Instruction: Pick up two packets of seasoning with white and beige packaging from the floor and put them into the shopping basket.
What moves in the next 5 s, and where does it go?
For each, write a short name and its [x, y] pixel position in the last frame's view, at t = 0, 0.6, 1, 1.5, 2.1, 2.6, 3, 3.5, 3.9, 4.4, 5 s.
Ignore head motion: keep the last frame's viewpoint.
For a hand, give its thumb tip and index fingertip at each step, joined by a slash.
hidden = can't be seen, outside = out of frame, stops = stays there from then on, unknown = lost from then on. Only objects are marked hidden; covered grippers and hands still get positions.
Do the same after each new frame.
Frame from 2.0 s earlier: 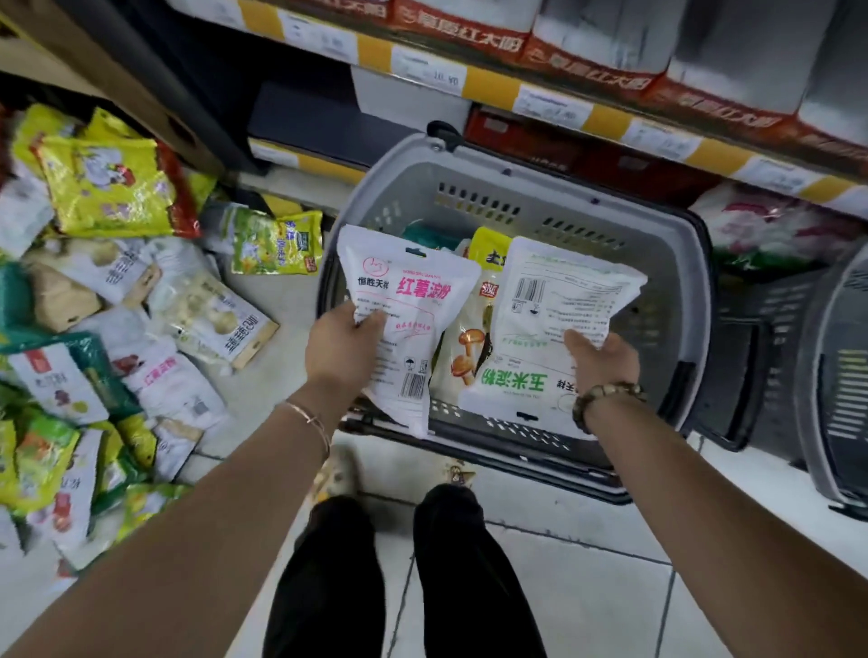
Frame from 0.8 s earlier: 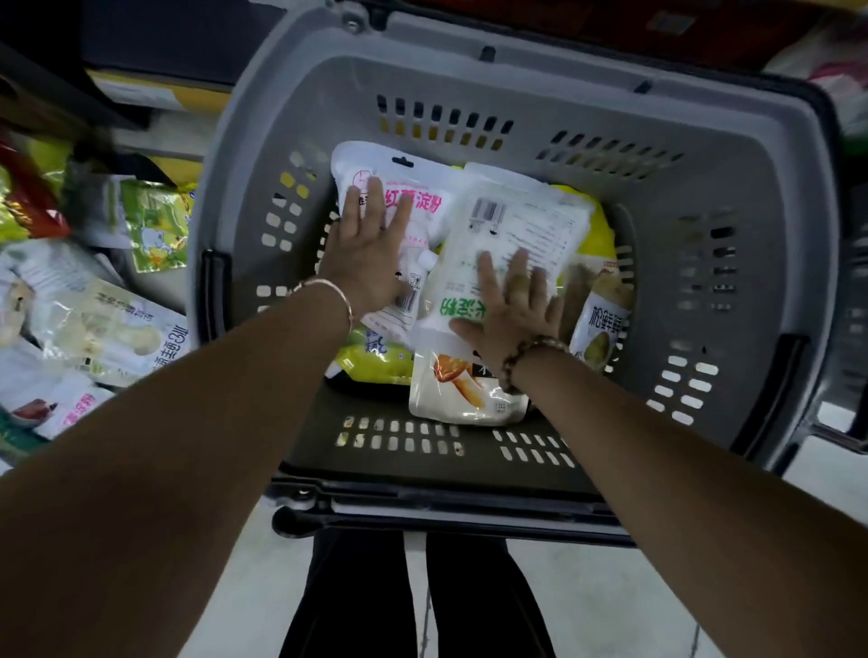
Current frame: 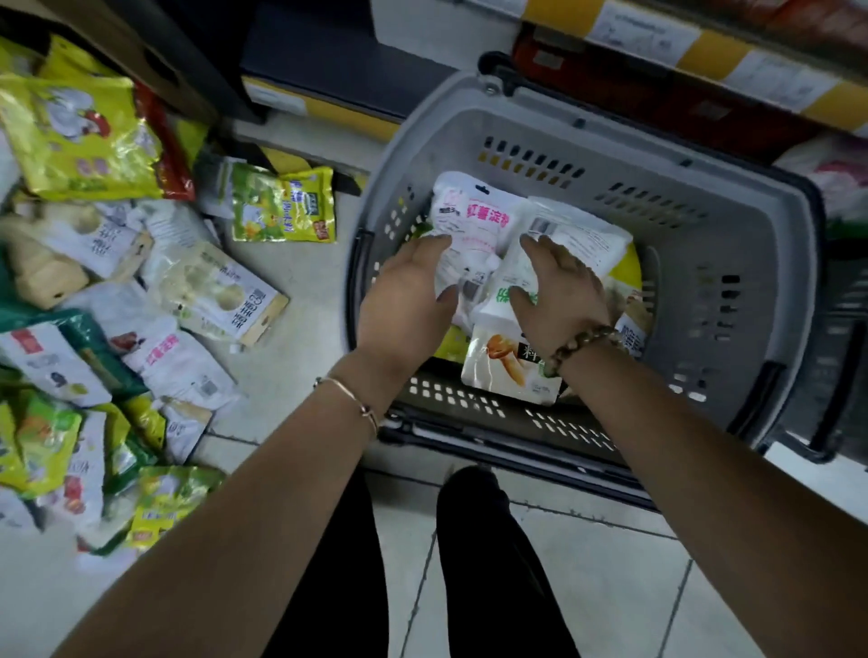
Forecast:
white starch packet with pink lettering: [176, 364] [176, 364] [176, 364] [176, 364] [190, 361] [177, 351] [109, 355] outside [179, 282] [456, 278] [465, 299]
pair of beige seasoning pouches: [224, 294] [224, 294] [224, 294] [224, 294] [234, 293] [217, 301] [205, 291] [137, 287] [478, 302] [595, 329] [586, 329]
left hand: [444, 282]/[439, 231] [40, 374]/[3, 330] [67, 410]/[50, 390] [151, 386]/[141, 390] [193, 353]/[157, 380] [160, 349]/[162, 354] [79, 346]/[82, 365] outside [127, 227]/[65, 268] [441, 244]/[418, 241] [464, 284]/[418, 254]
right hand: [504, 283]/[515, 226] [125, 330]/[122, 269] [156, 317]/[178, 283] [204, 292]/[229, 267] [229, 291]/[258, 264] [223, 296]/[235, 287] [199, 278]/[250, 274] [165, 275]/[192, 308] [503, 303]/[513, 289] [605, 323]/[608, 317] [609, 319]/[613, 331]

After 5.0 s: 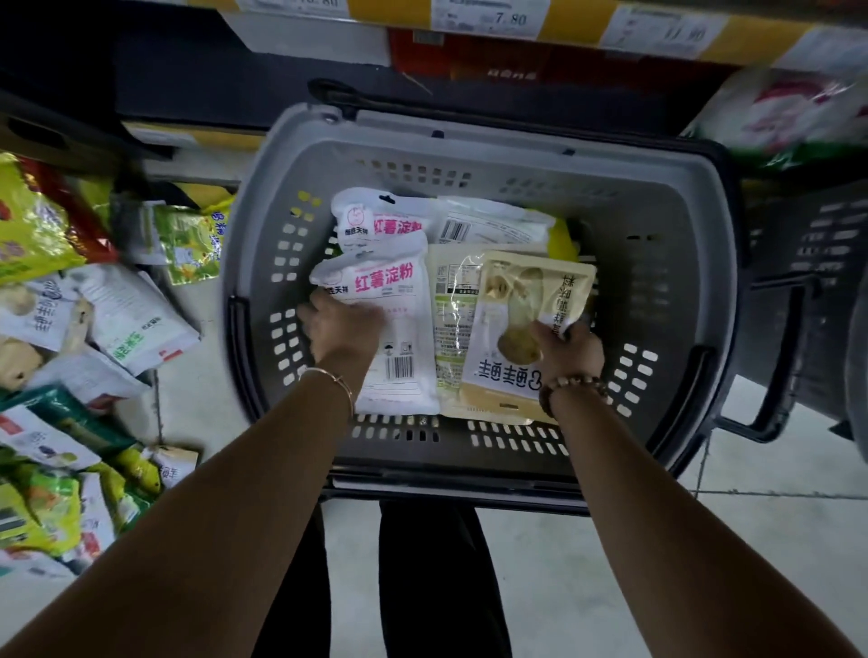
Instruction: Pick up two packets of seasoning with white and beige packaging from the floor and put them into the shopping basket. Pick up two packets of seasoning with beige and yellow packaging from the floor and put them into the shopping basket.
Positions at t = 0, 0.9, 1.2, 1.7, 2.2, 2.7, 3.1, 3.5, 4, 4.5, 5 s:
white starch packet with pink lettering: [384, 323] [376, 309] [378, 309] [351, 300] stops
pair of beige seasoning pouches: [513, 332] [502, 315] [497, 313] [487, 303] stops
beige and white mushroom seasoning pouch: [38, 312] [38, 312] [38, 312] [38, 312] [38, 312] [38, 312] [38, 312] [38, 307] [31, 303] outside outside
large yellow and red chicken seasoning packet: [43, 217] [43, 217] [43, 217] [43, 217] [43, 217] [43, 217] [43, 217] [31, 213] [36, 217] [49, 271] outside
left hand: [374, 312]/[323, 289] [453, 340]/[395, 259] [455, 343]/[396, 266] [401, 332]/[372, 274] outside outside outside [17, 323]/[12, 337] [9, 293]/[12, 307] outside outside
right hand: [534, 319]/[543, 329] [468, 332]/[521, 266] [463, 346]/[518, 269] [461, 312]/[490, 258] [62, 363]/[58, 298] outside outside [5, 231]/outside [12, 233]/[3, 169] outside/[46, 260] outside/[2, 297]

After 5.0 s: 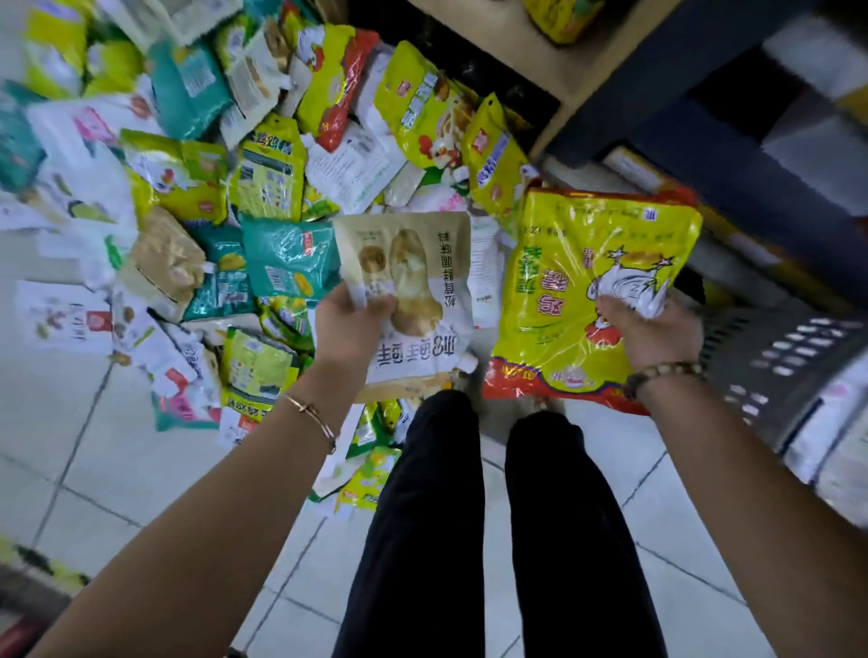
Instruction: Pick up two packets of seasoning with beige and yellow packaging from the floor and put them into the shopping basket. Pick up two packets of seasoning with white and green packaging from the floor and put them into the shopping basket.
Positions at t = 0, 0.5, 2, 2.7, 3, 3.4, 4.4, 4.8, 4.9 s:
beige and white mushroom seasoning pouch: [411, 298] [631, 365] [792, 446] [793, 444] [802, 445] [796, 449] stops
large yellow and red chicken seasoning packet: [590, 296] [811, 406] [863, 493] outside outside outside stops
white corn starch packet with green lettering: [484, 271] [484, 271] [484, 271] [484, 271] [484, 271] [484, 271] [484, 271] [461, 273] [459, 277]
left hand: [392, 305]/[398, 299] [625, 365]/[631, 376] [818, 454]/[796, 431] [807, 471]/[863, 443] [818, 487]/[862, 440] [850, 457]/[862, 414] [423, 298]/[410, 277] [442, 297]/[434, 281] [441, 302]/[434, 286]
right hand: [605, 295]/[633, 302] [865, 426]/[867, 435] outside [805, 512]/outside [829, 513]/outside outside [509, 297]/[519, 278] [463, 276]/[485, 271] [460, 277]/[477, 273]

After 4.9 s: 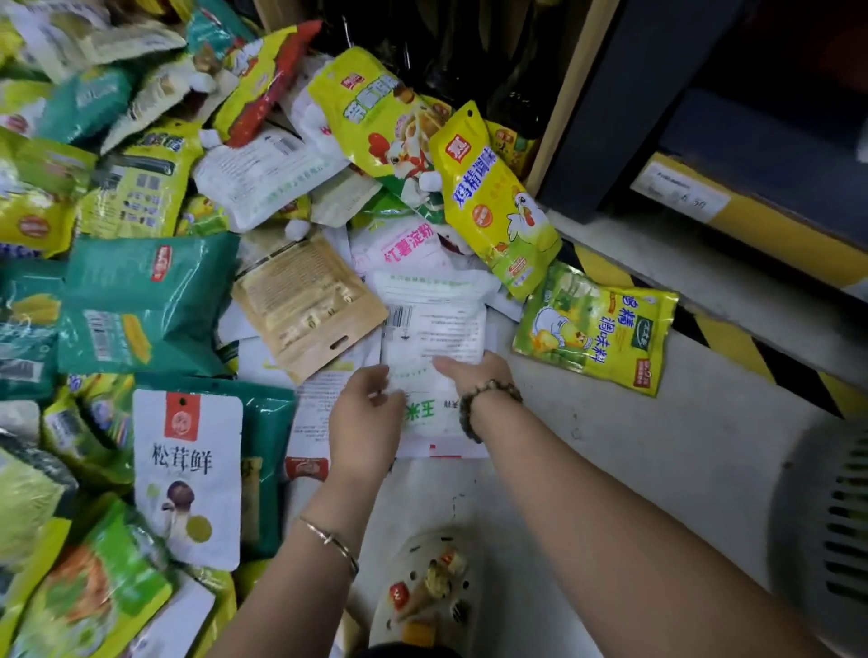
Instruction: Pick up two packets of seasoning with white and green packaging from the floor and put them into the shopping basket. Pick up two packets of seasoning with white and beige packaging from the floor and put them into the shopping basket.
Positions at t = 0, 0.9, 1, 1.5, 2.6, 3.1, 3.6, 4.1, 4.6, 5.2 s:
white corn starch packet with green lettering: [431, 360] [536, 408] [537, 410] [517, 414] hidden hidden outside outside outside outside
small green and yellow seasoning packet: [597, 328] [601, 325] [601, 328] [600, 382] hidden hidden outside outside outside outside
left hand: [396, 391]/[386, 366] [516, 393]/[512, 384] [518, 396]/[515, 386] [505, 406]/[503, 393] unknown
right hand: [432, 354]/[460, 358] [577, 324]/[607, 276] [570, 326]/[600, 277] [591, 364]/[612, 360] unknown

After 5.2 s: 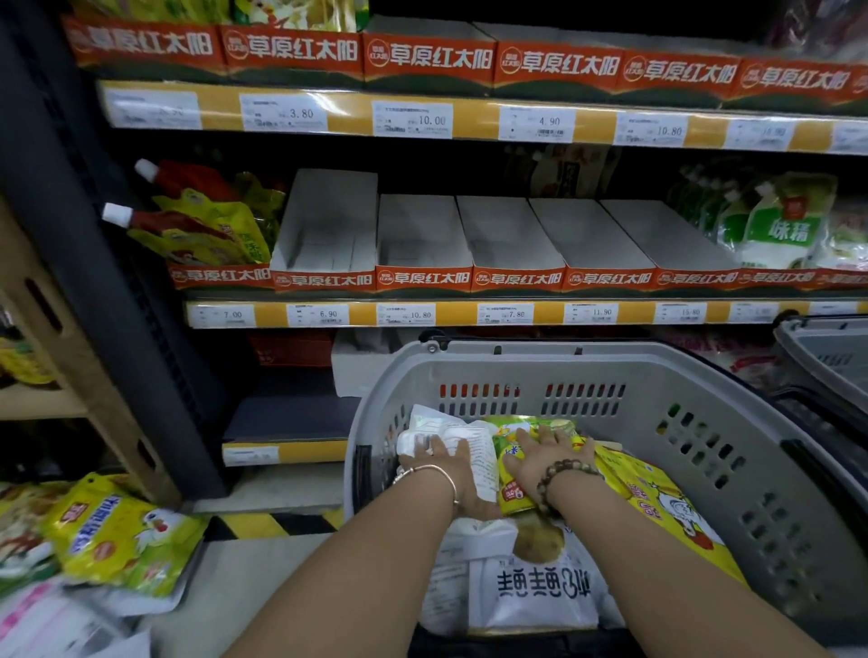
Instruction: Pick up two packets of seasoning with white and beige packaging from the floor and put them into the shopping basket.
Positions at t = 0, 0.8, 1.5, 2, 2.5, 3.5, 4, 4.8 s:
small green and yellow seasoning packet: [529, 459] [536, 438] stops
left hand: [498, 514]/[459, 433] [114, 473]/[94, 421] outside outside outside outside outside outside
right hand: [503, 450]/[519, 425] [153, 428]/[163, 376] outside outside outside outside outside outside

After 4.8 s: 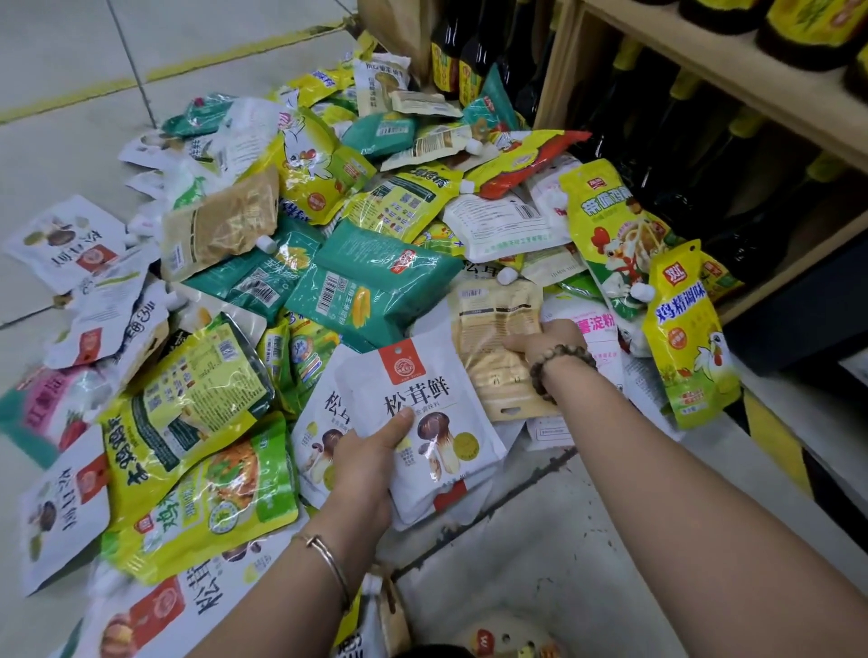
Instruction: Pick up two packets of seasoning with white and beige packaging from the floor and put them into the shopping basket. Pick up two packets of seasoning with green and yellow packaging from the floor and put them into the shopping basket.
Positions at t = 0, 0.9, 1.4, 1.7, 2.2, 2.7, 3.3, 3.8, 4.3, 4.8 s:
white mushroom seasoning packet with red label: [427, 468] [720, 484] hidden hidden hidden hidden hidden hidden hidden hidden
white mushroom seasoning packet with red label: [420, 418] [715, 390] hidden hidden hidden hidden hidden hidden hidden hidden
tan spouted seasoning pouch: [499, 346] outside hidden hidden hidden hidden hidden hidden hidden hidden
left hand: [412, 411]/[407, 401] [658, 360]/[675, 344] unknown
right hand: [502, 335]/[533, 335] outside unknown

